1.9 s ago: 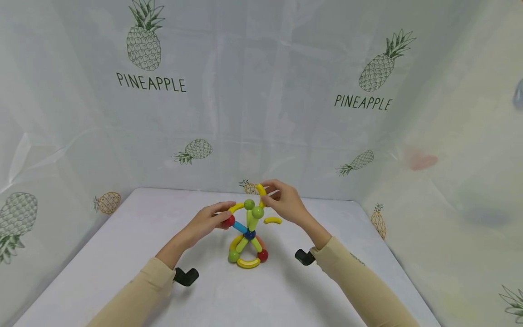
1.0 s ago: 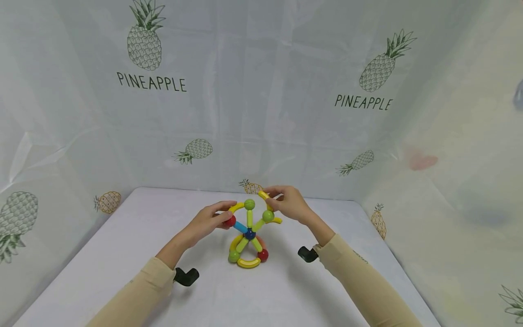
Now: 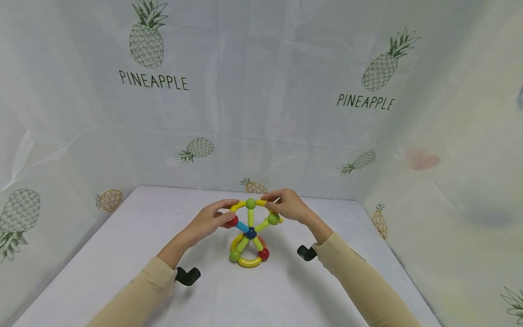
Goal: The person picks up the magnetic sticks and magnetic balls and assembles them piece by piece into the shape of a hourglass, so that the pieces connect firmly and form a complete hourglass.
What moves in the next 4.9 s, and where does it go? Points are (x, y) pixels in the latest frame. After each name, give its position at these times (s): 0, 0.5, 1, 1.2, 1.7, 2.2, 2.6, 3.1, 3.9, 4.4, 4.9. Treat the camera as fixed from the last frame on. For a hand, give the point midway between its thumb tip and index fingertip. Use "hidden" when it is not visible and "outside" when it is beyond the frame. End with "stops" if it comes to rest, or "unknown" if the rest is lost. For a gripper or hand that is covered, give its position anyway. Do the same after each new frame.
right hand: (263, 205) (263, 205) (261, 203) (260, 203) (259, 203) (259, 203) (267, 200) (283, 210) (276, 220) (276, 224) (281, 225)

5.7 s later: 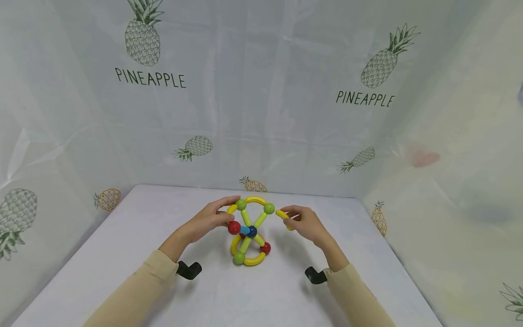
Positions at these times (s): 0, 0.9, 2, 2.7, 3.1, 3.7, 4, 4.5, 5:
yellow curved magnetic stick: (285, 218) (281, 218) (279, 220) (276, 222) (276, 223) (272, 225) (271, 225) (268, 224) (265, 224)
left hand: (237, 209) (238, 209) (239, 218) (241, 219) (243, 219) (244, 219) stops
right hand: (284, 218) (280, 215) (278, 217) (274, 219) (273, 219) (270, 219) (270, 219) (268, 218) (265, 217)

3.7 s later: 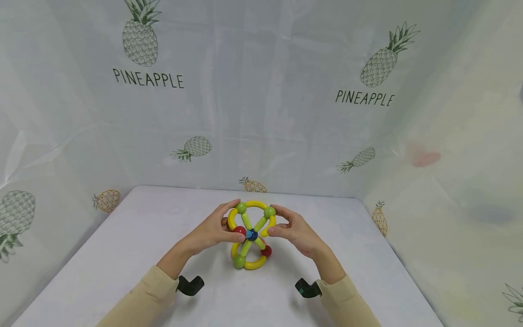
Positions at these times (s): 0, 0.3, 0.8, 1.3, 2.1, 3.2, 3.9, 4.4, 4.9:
right hand: (270, 220) (269, 220) (267, 218) (265, 218) (266, 211) (256, 208) stops

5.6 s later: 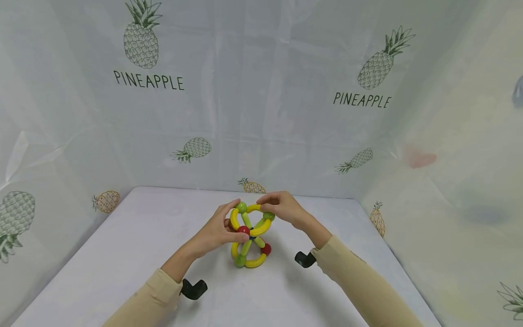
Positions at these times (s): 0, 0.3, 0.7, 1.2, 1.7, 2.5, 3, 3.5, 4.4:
left hand: (245, 220) (245, 220) (244, 220) (246, 220) (247, 218) (247, 216) (245, 214) (242, 208) (240, 209)

